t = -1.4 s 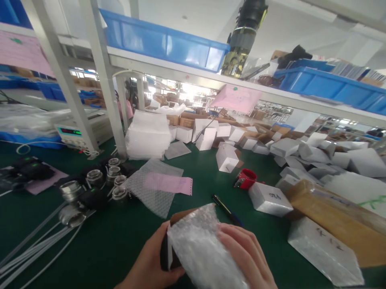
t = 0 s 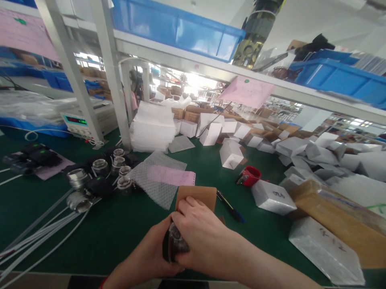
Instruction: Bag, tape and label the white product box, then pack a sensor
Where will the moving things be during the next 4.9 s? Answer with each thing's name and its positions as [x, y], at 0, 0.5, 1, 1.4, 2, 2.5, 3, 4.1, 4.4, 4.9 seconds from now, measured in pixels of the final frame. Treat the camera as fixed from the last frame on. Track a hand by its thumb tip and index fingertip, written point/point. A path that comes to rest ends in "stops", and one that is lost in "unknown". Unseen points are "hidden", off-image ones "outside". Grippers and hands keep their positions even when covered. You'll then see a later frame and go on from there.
bubble wrap bag: [177, 239] [181, 240] [184, 245] [185, 241] [190, 237] [175, 239] [178, 232] [182, 238] [180, 238] [193, 235]
black and steel valve sensor: [177, 239] [179, 245] [183, 247] [183, 243] [186, 241] [175, 244] [176, 240] [180, 241] [178, 240] hidden
small white cardboard box: [190, 217] [190, 224] [190, 223] [191, 221] [194, 222] [193, 220] [194, 219] [191, 229] [190, 228] [193, 232]
left hand: [180, 263]/[186, 225] [183, 262]/[183, 231] [182, 273]/[183, 230] [177, 267]/[180, 231] [177, 270]/[181, 229] [183, 266]/[185, 230] [185, 266]/[187, 222] [175, 268]/[179, 220] [171, 267]/[176, 217] [180, 261]/[191, 249]
right hand: [174, 257]/[175, 229] [176, 247]/[173, 239] [175, 282]/[176, 227] [188, 260]/[181, 230] [212, 255]/[216, 251] [171, 268]/[172, 233] [168, 264]/[171, 232] [201, 251]/[196, 253] [200, 255]/[189, 252] [202, 228]/[192, 216]

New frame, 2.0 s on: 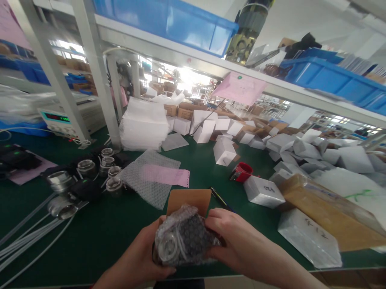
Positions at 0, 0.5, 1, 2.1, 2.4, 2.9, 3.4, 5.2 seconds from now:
bubble wrap bag: [184, 238] [168, 240] [172, 233] [176, 239] [173, 238] [187, 235] hidden hidden
black and steel valve sensor: [180, 242] [169, 246] [170, 242] [174, 241] [172, 240] hidden hidden hidden
small white cardboard box: [188, 221] [187, 220] [188, 219] [185, 228] [184, 228] [187, 232] [185, 249] [206, 163]
left hand: [171, 271]/[174, 229] [177, 267]/[179, 230] [179, 266]/[181, 222] [169, 269]/[173, 220] [165, 268]/[170, 217] [174, 263]/[185, 250] [151, 252]/[155, 250] unknown
right hand: [207, 253]/[210, 249] [165, 271]/[165, 235] [162, 266]/[165, 233] [195, 250]/[190, 252] [195, 254]/[183, 252] [196, 228]/[186, 216] outside/[182, 245] [208, 168]/[211, 156]

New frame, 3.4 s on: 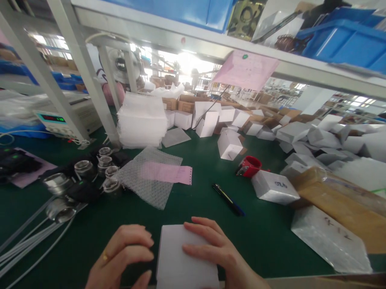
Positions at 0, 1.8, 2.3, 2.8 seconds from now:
small white cardboard box: [186, 257] [209, 160] [207, 157] [207, 157]
white cardboard box with brown interior: [230, 144] [230, 144] [228, 142] [193, 191]
right hand: outside/[182, 254] [211, 164]/[215, 152] [229, 142]/[238, 136] [211, 198]/[219, 178]

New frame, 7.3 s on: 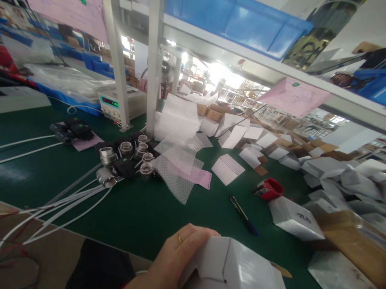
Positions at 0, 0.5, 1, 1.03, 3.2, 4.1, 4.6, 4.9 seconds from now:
white cardboard box with brown interior: [232, 267] [222, 262] [219, 253] [215, 253] [218, 232] [234, 200] stops
black and steel valve sensor with cable: [147, 170] [147, 170] [147, 170] [147, 170] [147, 170] [159, 210] [166, 228] [173, 240]
left hand: outside/[219, 236] outside/[195, 219] [196, 285]/[195, 210] [193, 284]/[195, 213] [169, 268]/[178, 223] [151, 214]/[154, 207] [153, 231]/[149, 220] [157, 240]/[161, 222]

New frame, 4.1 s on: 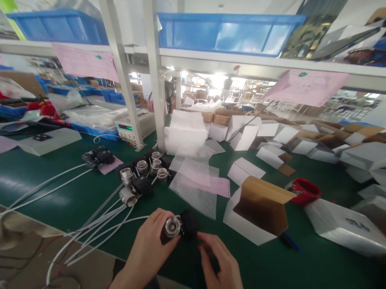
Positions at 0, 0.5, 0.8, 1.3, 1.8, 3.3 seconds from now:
black and steel valve sensor with cable: [180, 226] [189, 244] [198, 257] [204, 269] [204, 272] [241, 276]
left hand: [173, 230]/[174, 222] [177, 248]/[172, 236] [182, 258]/[184, 238] [188, 263]/[195, 245] [189, 263]/[196, 248] [200, 269]/outside
right hand: [204, 247]/[195, 235] [209, 280]/[204, 224] [207, 263]/[206, 240] [215, 254]/[207, 249] [215, 256]/[207, 249] [254, 262]/[216, 255]

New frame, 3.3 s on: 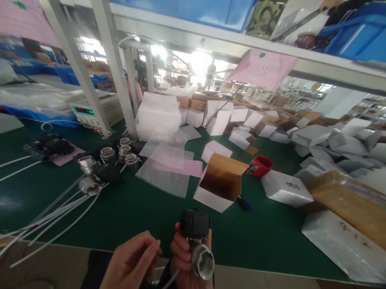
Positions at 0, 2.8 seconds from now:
black and steel valve sensor with cable: [198, 239] [159, 225]
left hand: [160, 241]/[158, 266] [150, 211]/[152, 210]
right hand: [209, 226]/[178, 227] [166, 238]/[167, 254]

